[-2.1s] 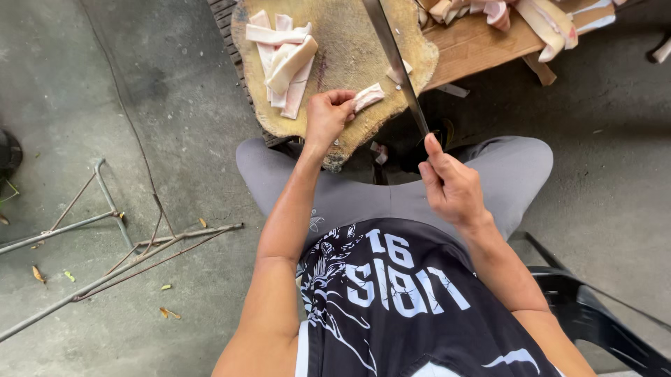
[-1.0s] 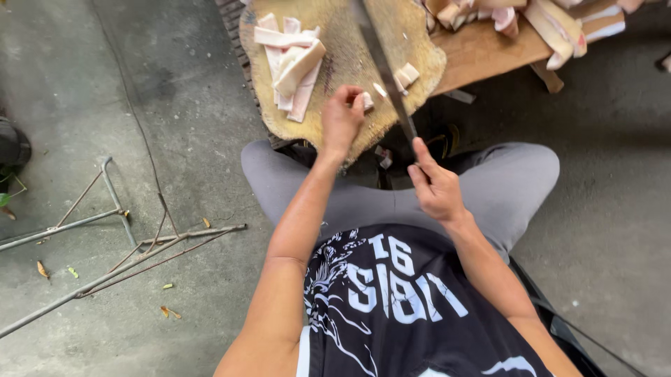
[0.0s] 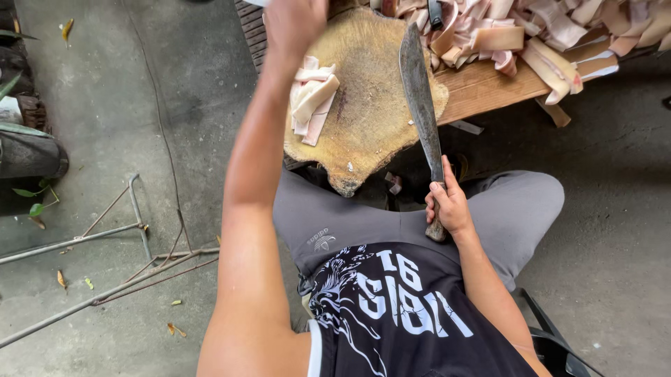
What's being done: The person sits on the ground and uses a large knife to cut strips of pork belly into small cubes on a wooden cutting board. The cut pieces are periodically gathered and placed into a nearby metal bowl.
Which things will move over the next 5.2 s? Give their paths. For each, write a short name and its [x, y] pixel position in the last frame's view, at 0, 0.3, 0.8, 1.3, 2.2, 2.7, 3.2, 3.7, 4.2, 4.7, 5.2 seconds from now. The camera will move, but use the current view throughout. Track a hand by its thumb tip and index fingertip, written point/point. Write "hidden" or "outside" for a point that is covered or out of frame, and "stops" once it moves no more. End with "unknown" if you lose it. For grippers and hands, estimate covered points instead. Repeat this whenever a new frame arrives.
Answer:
large machete knife: [427, 124] [428, 108] [427, 110] [383, 103] [396, 94] [395, 87] [383, 97] [364, 109] [374, 93] [416, 86] [453, 100]
pork belly strip: [317, 97] [321, 77] [381, 114] [362, 120] [355, 118] [357, 118] [353, 112] [348, 113] [361, 101] [361, 101] [389, 112]
left hand: [323, 3]/[320, 5] [320, 82]/[311, 77] [391, 130]/[382, 99] [361, 141]/[345, 133] [347, 134]/[350, 128] [351, 125]/[353, 121] [354, 125]/[356, 120] [352, 124]/[353, 119] [351, 120]/[349, 106] [386, 101]/[363, 78] [386, 115]/[387, 108]
right hand: [432, 186]/[444, 157] [428, 173]/[427, 160] [430, 171]/[438, 147] [413, 172]/[412, 144] [421, 175]/[424, 146] [419, 169]/[423, 138] [409, 167]/[411, 137] [394, 182]/[393, 154] [403, 185]/[407, 158] [428, 176]/[438, 145] [449, 177]/[466, 146]

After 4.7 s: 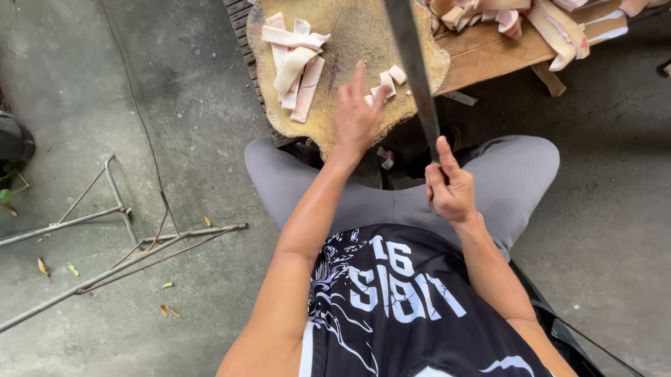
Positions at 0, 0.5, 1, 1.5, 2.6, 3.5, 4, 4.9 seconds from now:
large machete knife: [418, 80] [454, 94] [426, 113] [427, 105] [421, 70] [390, 82] [379, 82] [384, 86]
pork belly strip: [382, 91] [396, 109] hidden hidden hidden hidden hidden hidden
pork belly strip: [294, 66] [294, 66] [294, 66] [316, 78] [376, 107] [378, 104] [371, 103] [367, 104]
left hand: [385, 94]/[361, 70] [385, 109]/[386, 101] outside [311, 83]/[309, 75] [351, 120]/[350, 114] [352, 117]/[354, 110] [354, 113]/[354, 106] [358, 105]/[359, 98]
right hand: [429, 172]/[440, 141] [449, 173]/[467, 141] [434, 169]/[439, 139] [440, 160]/[433, 157] [437, 173]/[450, 151] [409, 158]/[413, 127] [406, 167]/[407, 138] [409, 165]/[413, 132]

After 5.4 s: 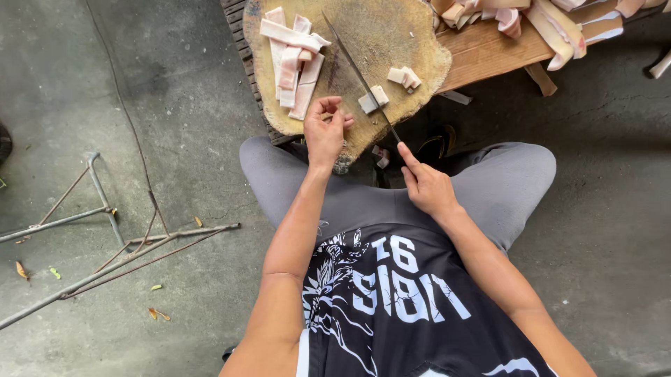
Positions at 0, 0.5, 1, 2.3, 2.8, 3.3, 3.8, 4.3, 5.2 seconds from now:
large machete knife: [371, 94] [434, 77] [461, 83] [421, 96] [420, 71] [411, 74] [394, 78] [381, 83] [382, 83]
pork belly strip: [373, 99] [373, 99] [391, 100] hidden hidden hidden hidden hidden hidden
pork belly strip: [290, 37] [290, 37] [290, 37] [327, 63] [378, 98] [376, 105] [379, 103] [374, 108] [377, 101]
left hand: [341, 108]/[340, 99] [398, 92]/[363, 69] [385, 101]/[386, 85] [321, 58]/[323, 51] [354, 116]/[356, 108] [352, 121]/[353, 116] [354, 120]/[355, 112] [353, 120]/[353, 113] [356, 115]/[356, 109]
right hand: [403, 168]/[400, 139] [438, 168]/[456, 132] [452, 172]/[471, 140] [442, 155]/[433, 134] [448, 173]/[461, 143] [436, 159]/[439, 126] [420, 154]/[421, 123] [414, 163]/[412, 134] [412, 162]/[412, 131]

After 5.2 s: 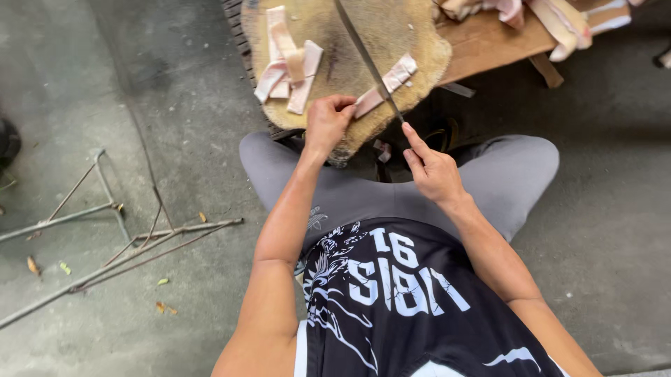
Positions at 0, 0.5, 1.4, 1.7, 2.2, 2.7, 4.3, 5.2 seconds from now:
large machete knife: [377, 80] [372, 90] [385, 83] [390, 81] [384, 102] [487, 79] [443, 98] [435, 98]
pork belly strip: [304, 79] [304, 79] [304, 79] [304, 79] [304, 79] [304, 79] [304, 79] [388, 110]
left hand: [352, 112]/[353, 105] [356, 112]/[354, 104] [341, 109]/[343, 101] [362, 118]/[353, 108] [359, 107]/[352, 99] [414, 77]/[410, 59] outside [362, 109]/[358, 110]
right hand: [407, 160]/[408, 128] [397, 163]/[399, 132] [414, 168]/[417, 133] [420, 175]/[423, 143] [422, 192]/[422, 163] [465, 174]/[488, 146] [450, 163]/[460, 133] [437, 168]/[449, 138]

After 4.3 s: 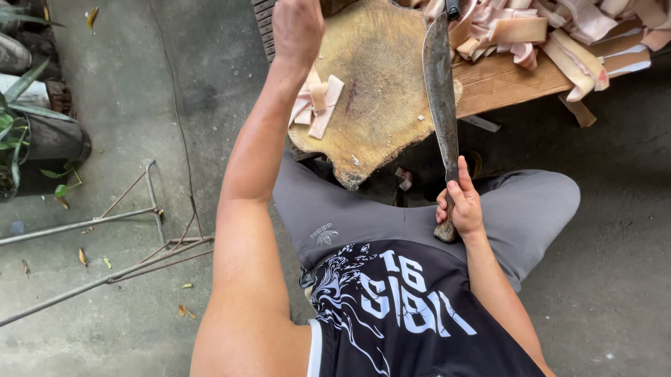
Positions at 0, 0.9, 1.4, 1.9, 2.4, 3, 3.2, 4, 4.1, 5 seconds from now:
large machete knife: [445, 120] [436, 120] [398, 96] [395, 101] [394, 105] [371, 109] [376, 111] [359, 117] [368, 115] [452, 120]
pork belly strip: [326, 107] [388, 127] [377, 121] [372, 122] [368, 129] [367, 129] [369, 132] [372, 126] [377, 125] hidden
left hand: [318, 6]/[320, 14] [367, 126]/[363, 127] [350, 134]/[351, 130] [352, 134]/[354, 131] [355, 132]/[357, 131] [357, 132]/[358, 132] [358, 132]/[359, 132] [360, 131]/[358, 132] [360, 129]/[357, 127] [364, 25]/[366, 28]
right hand: [450, 182]/[461, 154] [436, 185]/[448, 158] [425, 189]/[429, 166] [424, 193]/[425, 166] [422, 187]/[423, 156] [407, 189]/[407, 161] [405, 197]/[408, 173] [389, 191]/[387, 164] [396, 188]/[396, 161] [447, 197]/[462, 169]

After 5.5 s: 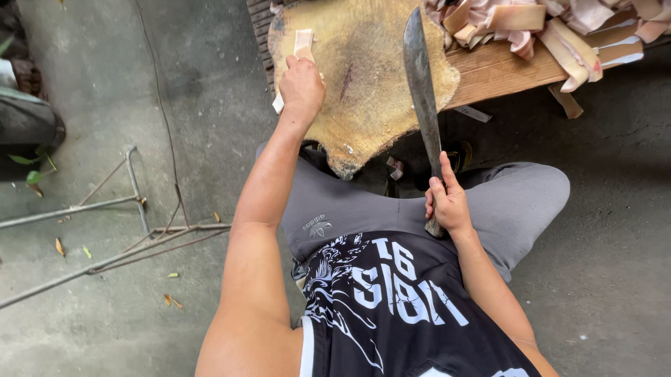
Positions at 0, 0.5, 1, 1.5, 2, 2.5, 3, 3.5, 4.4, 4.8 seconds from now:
large machete knife: [426, 113] [421, 113] [409, 88] [393, 80] [381, 99] [369, 102] [370, 100] [431, 93] [451, 97] [449, 100]
tan-skinned pork belly strip: [305, 55] [324, 57] [381, 111] [368, 110] [373, 119] [363, 116] [364, 116] [374, 108] hidden hidden
curled pink pork strip: [279, 103] [279, 103] [279, 103] [279, 103] [279, 103] [279, 103] [279, 103] [279, 103] [279, 103] [291, 92]
left hand: [314, 71]/[302, 68] [329, 69]/[327, 63] [362, 127]/[360, 121] [357, 133]/[350, 126] [356, 134]/[351, 133] [358, 134]/[354, 130] [363, 130]/[359, 129] [395, 111]/[371, 94] [330, 24]/outside [313, 95]/[319, 87]
right hand: [432, 182]/[442, 153] [427, 182]/[438, 152] [427, 183]/[435, 155] [416, 161]/[418, 132] [408, 168]/[406, 141] [401, 178]/[399, 151] [404, 184]/[403, 158] [433, 173]/[447, 141] [446, 173]/[461, 145] [440, 174]/[456, 145]

